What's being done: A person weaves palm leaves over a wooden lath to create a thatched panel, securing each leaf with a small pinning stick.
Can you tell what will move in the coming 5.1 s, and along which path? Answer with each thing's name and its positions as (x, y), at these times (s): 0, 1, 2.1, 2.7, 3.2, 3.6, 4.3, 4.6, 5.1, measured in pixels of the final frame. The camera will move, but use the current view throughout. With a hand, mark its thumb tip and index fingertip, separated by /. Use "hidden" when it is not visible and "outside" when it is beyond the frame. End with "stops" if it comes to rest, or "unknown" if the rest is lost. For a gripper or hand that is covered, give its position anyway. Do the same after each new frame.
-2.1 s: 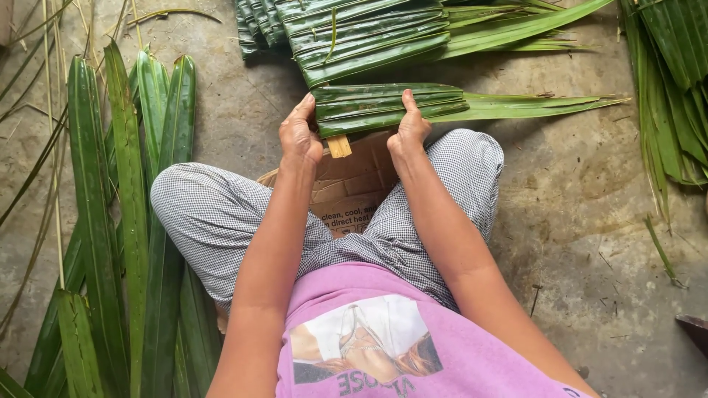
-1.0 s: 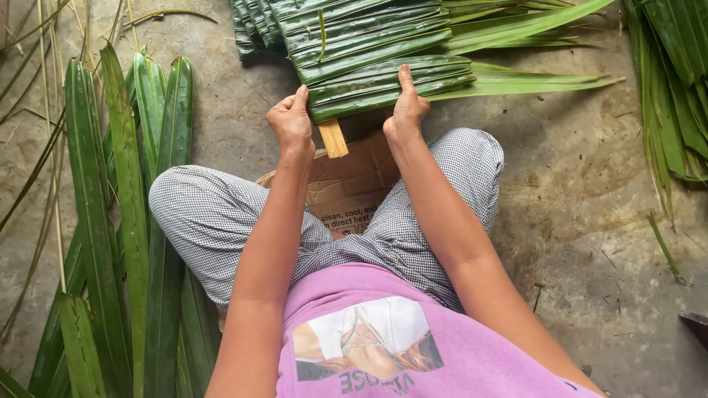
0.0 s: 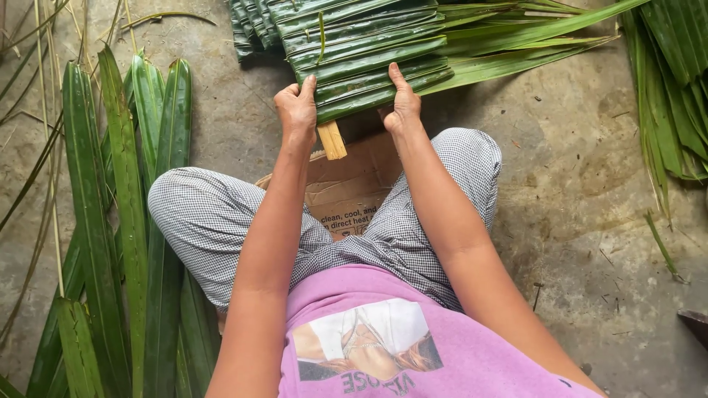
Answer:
thatched palm panel on wooden lath: (361, 38) (368, 37) (365, 41) (369, 42) (369, 40) (369, 41) (375, 32) stops
folded palm leaf with pale tip: (382, 88) (380, 86) (382, 87) (384, 88) (385, 85) (387, 86) (392, 74) stops
thin green pinning stick: (322, 38) (322, 38) (320, 66) (324, 67) (330, 79) (331, 72) (331, 54) (314, 108) (332, 54)
left hand: (312, 76)/(292, 101) (289, 7)/outside (316, 64)/(326, 58) (322, 65)/(329, 63) (320, 72)/(331, 73) (327, 65)/(326, 67) (331, 97)/(333, 93) (313, 107)/(322, 98) (328, 90)/(327, 102)
right hand: (391, 61)/(394, 76) (339, 80)/(341, 87) (337, 80)/(340, 82) (338, 80)/(342, 84) (341, 80)/(343, 85) (342, 78)/(344, 79) (350, 71)/(353, 72) stops

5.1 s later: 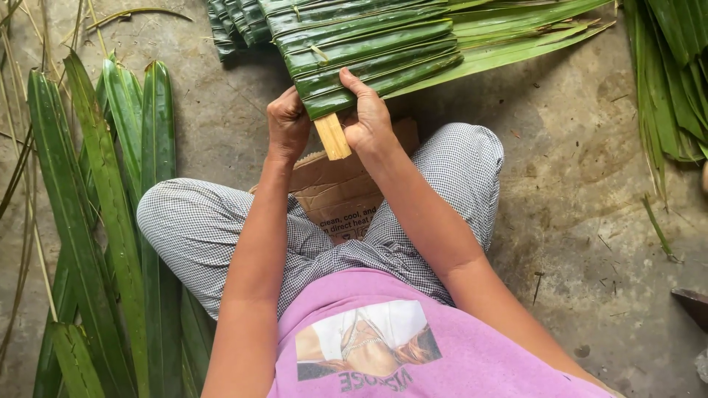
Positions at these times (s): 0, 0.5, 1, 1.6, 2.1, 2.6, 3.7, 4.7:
thatched palm panel on wooden lath: (361, 31) (359, 30) (353, 30) (346, 25) (353, 30) (354, 35) (353, 33) outside
folded palm leaf with pale tip: (385, 76) (382, 76) (378, 79) (377, 81) (380, 85) (374, 85) (373, 87) (377, 63)
thin green pinning stick: (317, 54) (317, 51) (313, 55) (315, 74) (319, 90) (322, 106) (306, 79) (306, 79)
left hand: (315, 94)/(315, 107) (321, 97)/(322, 105) (324, 97)/(325, 99) (326, 93)/(324, 95) (316, 75)/(309, 56) (325, 109)/(326, 94) (229, 165)/(219, 146) (309, 57)/(308, 52)
right hand: (341, 71)/(343, 68) (338, 70)/(342, 76) (330, 68)/(340, 81) (328, 80)/(341, 94) (337, 75)/(318, 94) (335, 73)/(316, 99) (379, 76)/(341, 101) (311, 102)/(310, 130)

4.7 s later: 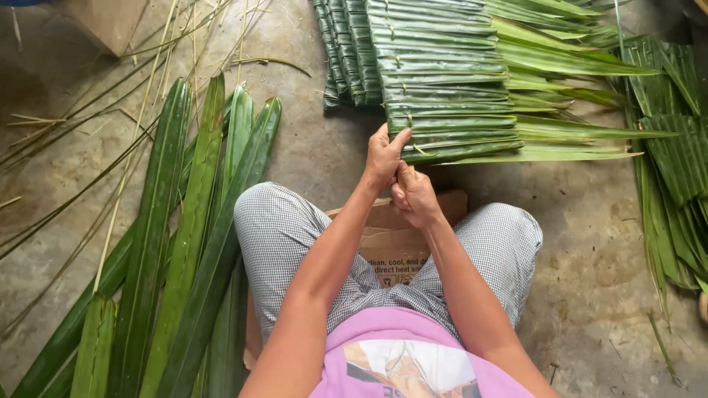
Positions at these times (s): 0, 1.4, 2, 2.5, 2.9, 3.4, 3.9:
thatched palm panel on wooden lath: (442, 77) (437, 88) (433, 93) (441, 99) stops
folded palm leaf with pale tip: (456, 145) (445, 131) stops
pair of long dark green palm leaves: (153, 221) (153, 221) (153, 221) (153, 221) (153, 221) (151, 223) (107, 246)
left hand: (408, 128)/(407, 124) (250, 134)/(248, 121) (190, 265)/(187, 260) (215, 254)/(201, 250) (198, 235)/(187, 231) (156, 242)/(133, 235) (113, 234)/(112, 230)
right hand: (402, 159)/(394, 180) (436, 159)/(426, 167) (474, 128)/(463, 135) (487, 138)/(478, 144) (491, 149)/(487, 154) (491, 154)/(486, 154) (491, 155)/(485, 155)

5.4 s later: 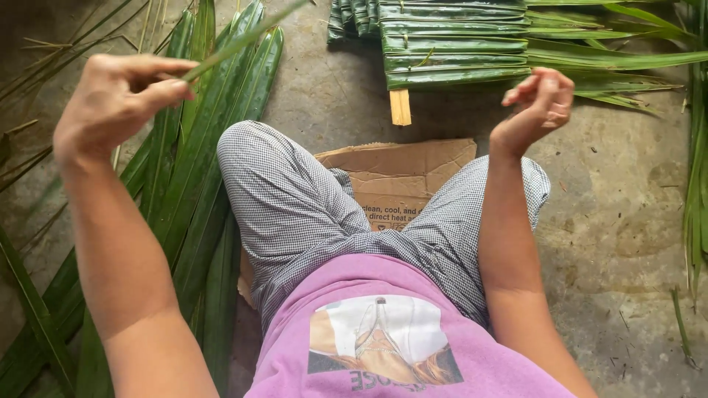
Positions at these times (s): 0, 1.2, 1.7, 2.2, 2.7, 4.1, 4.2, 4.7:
pair of long dark green palm leaves: (183, 80) (179, 152) (184, 129) (318, 78) (384, 95) (371, 100) (374, 100) (373, 107)
left hand: (182, 87)/(192, 65) (199, 163)/(177, 144) (184, 141)/(156, 112) (259, 109)/(278, 71) (363, 72)/(370, 61) (392, 107)/(389, 76) (393, 117)/(390, 81) (390, 129)/(390, 95)
right hand: (548, 77)/(536, 79) (501, 86)/(493, 87) (440, 103)/(435, 111) (416, 108)/(399, 74) (416, 104)/(407, 111) (440, 93)/(431, 101) (442, 90)/(433, 96) (438, 94)/(430, 98)

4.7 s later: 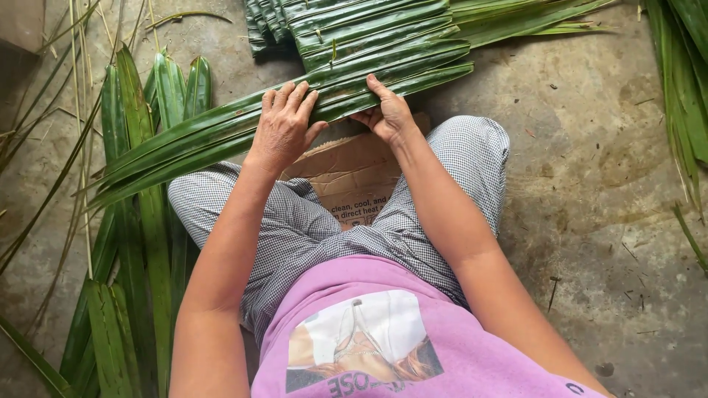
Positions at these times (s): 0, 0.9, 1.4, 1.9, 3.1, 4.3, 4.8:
pair of long dark green palm leaves: (297, 108) (300, 109) (294, 113) (297, 116) (373, 96) (388, 82) (390, 94)
left hand: (326, 124)/(314, 91) (325, 125)/(314, 94) (303, 105)/(295, 109) (306, 101)/(295, 114) (341, 81)/(336, 83) (336, 81)/(330, 83) (339, 92)/(339, 93)
right hand: (366, 75)/(362, 80) (356, 74)/(353, 88) (354, 76)/(353, 87) (353, 75)/(352, 87) (371, 82)/(337, 129) (420, 47)/(420, 61) (424, 67)/(423, 74)

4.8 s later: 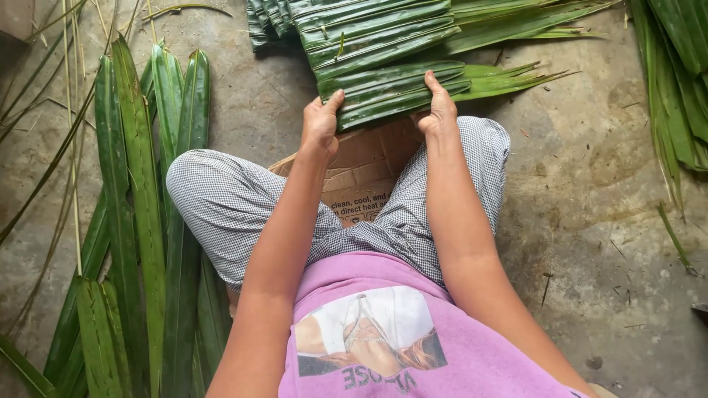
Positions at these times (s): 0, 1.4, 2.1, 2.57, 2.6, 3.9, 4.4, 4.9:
pair of long dark green palm leaves: (393, 93) (402, 107) (392, 108) (391, 103) (391, 104) (388, 107) (388, 101) (384, 89)
left hand: (343, 89)/(342, 91) (348, 73)/(288, 60) (307, 85)/(312, 84) (315, 77)/(336, 81) (314, 76)/(335, 81) (308, 96)/(312, 101) (311, 88)/(312, 93) (309, 98)/(302, 118)
right hand: (426, 67)/(424, 74) (434, 87)/(440, 113) (428, 88)/(434, 113) (431, 90)/(432, 109) (430, 90)/(432, 109) (427, 95)/(429, 115) (423, 90)/(424, 112) (419, 64)/(420, 82)

